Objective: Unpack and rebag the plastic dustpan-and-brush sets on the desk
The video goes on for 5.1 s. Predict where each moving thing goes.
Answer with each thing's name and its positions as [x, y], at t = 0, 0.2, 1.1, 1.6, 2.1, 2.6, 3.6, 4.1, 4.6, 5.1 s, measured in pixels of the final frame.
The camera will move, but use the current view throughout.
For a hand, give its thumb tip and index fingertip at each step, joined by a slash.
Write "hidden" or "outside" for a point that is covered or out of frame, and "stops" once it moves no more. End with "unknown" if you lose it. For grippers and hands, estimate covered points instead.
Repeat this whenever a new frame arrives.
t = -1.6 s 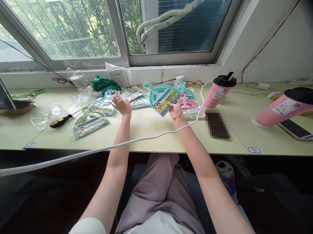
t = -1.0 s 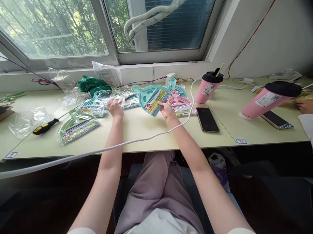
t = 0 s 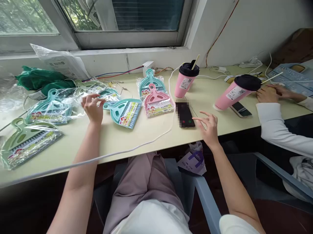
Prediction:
clear plastic bag: [78, 101] [78, 99] [90, 98] [92, 97] [94, 93] [91, 94] [86, 97] [86, 97] [90, 94] [93, 91]
left hand: [103, 99]/[103, 101] [104, 99]/[104, 101] [107, 101]/[111, 101] stops

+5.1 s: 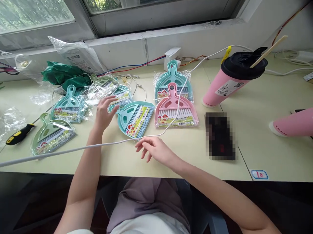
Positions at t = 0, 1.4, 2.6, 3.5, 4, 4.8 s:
teal dustpan-and-brush set: [134, 118] [132, 115] [136, 112] [134, 113] [139, 104] [143, 100]
clear plastic bag: [98, 95] [98, 95] [97, 93] [98, 84] [103, 79] [114, 69]
left hand: [123, 108]/[122, 101] [133, 119]/[125, 96] [118, 110]/[114, 103] [117, 106]/[119, 103] unknown
right hand: [142, 148]/[136, 152] [132, 118]/[137, 112] [141, 115]/[145, 110] [137, 117]/[142, 110] [144, 111]/[150, 102] [149, 107]/[155, 100]

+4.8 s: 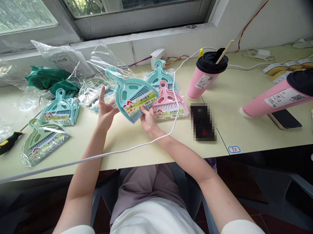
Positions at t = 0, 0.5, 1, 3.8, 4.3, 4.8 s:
teal dustpan-and-brush set: [134, 98] [134, 98] [132, 98] [118, 121] [114, 126] [141, 98]
clear plastic bag: [105, 70] [105, 73] hidden hidden hidden [128, 93]
left hand: [120, 107]/[104, 86] [127, 109]/[105, 88] unknown
right hand: [140, 103]/[145, 97] [139, 104]/[145, 96] [139, 106]/[144, 96] [128, 121]/[129, 111] [124, 125]/[125, 117] [147, 104]/[151, 96]

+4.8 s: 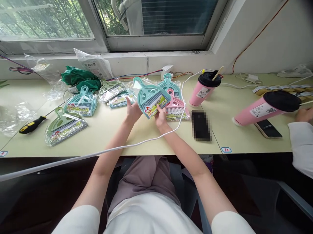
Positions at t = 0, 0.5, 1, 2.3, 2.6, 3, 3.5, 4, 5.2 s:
teal dustpan-and-brush set: [152, 99] [155, 97] [155, 98] [162, 92] [164, 92] [161, 92] [167, 90] [167, 89] [147, 98]
clear plastic bag: [145, 93] [151, 94] [151, 95] [162, 89] [162, 89] [159, 89] [167, 89] [167, 88] [147, 98]
left hand: [139, 94]/[147, 94] [150, 108]/[142, 95] [150, 104]/[137, 95] [161, 104]/[165, 101] [156, 100]/[152, 91] [151, 96]/[149, 96] [158, 105]/[161, 108] [159, 105]/[158, 107] unknown
right hand: [157, 105]/[160, 99] [161, 105]/[165, 99] [160, 105]/[161, 102] [164, 103]/[163, 100] [168, 101]/[165, 97] [165, 100]/[165, 97] [172, 97]/[171, 94] [172, 96]/[171, 93] [154, 104]/[155, 98]

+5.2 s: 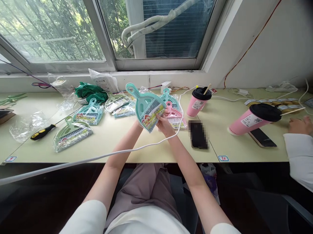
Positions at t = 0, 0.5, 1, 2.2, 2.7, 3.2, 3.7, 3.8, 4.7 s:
teal dustpan-and-brush set: [148, 109] [147, 110] [158, 101] [158, 109] [152, 108] [146, 108] [148, 110] [148, 109] [152, 111]
clear plastic bag: [149, 109] [147, 110] [158, 103] [158, 109] [152, 108] [146, 108] [148, 110] [148, 109] [152, 111]
right hand: [154, 114]/[156, 109] [153, 115]/[154, 109] [162, 109]/[163, 105] [163, 113]/[164, 111] [165, 111]/[162, 109] unknown

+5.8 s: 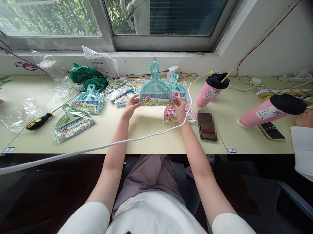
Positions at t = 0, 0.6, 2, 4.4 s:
teal dustpan-and-brush set: [156, 89] [142, 105] [148, 100] [174, 115]
clear plastic bag: [156, 90] [142, 106] [148, 101] [174, 115]
left hand: [145, 102]/[142, 95] [129, 117]/[131, 109] [138, 110]/[138, 109] [168, 112]/[166, 107]
right hand: [170, 100]/[171, 96] [152, 111]/[153, 103] [160, 94]/[154, 92] [178, 104]/[185, 101]

